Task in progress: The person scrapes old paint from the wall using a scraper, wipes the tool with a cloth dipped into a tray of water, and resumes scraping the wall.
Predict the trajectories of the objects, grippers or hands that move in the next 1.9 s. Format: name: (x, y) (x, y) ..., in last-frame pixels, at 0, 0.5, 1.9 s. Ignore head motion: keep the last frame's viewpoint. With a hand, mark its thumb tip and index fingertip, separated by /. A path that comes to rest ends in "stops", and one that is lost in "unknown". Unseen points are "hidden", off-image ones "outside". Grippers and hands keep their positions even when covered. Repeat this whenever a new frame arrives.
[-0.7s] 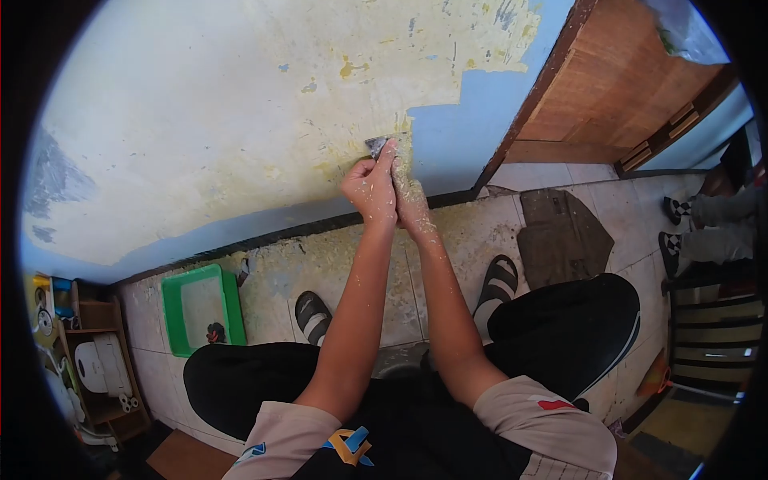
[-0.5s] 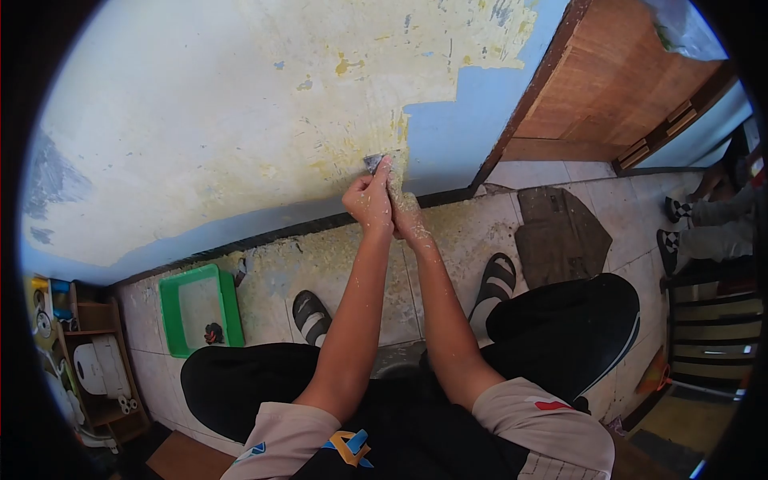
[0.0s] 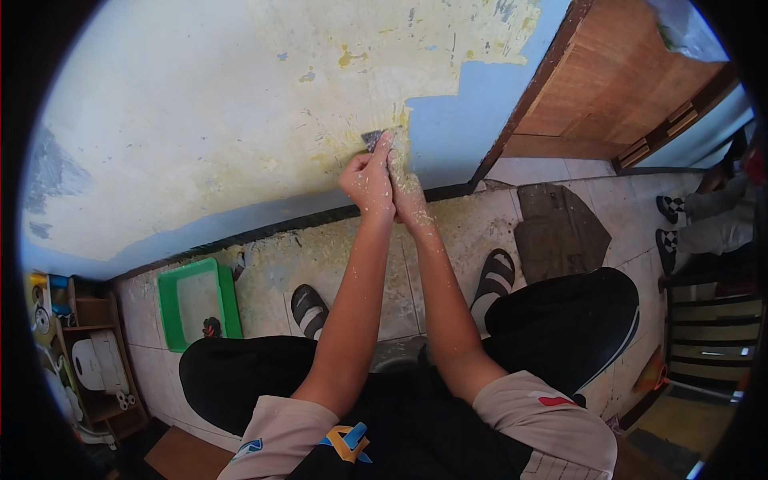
left hand: (384, 139)/(383, 158) (382, 129)/(381, 151) (379, 147)/(375, 172)
right hand: (396, 151)/(381, 164) (386, 144)/(374, 164) (388, 159)/(375, 187)

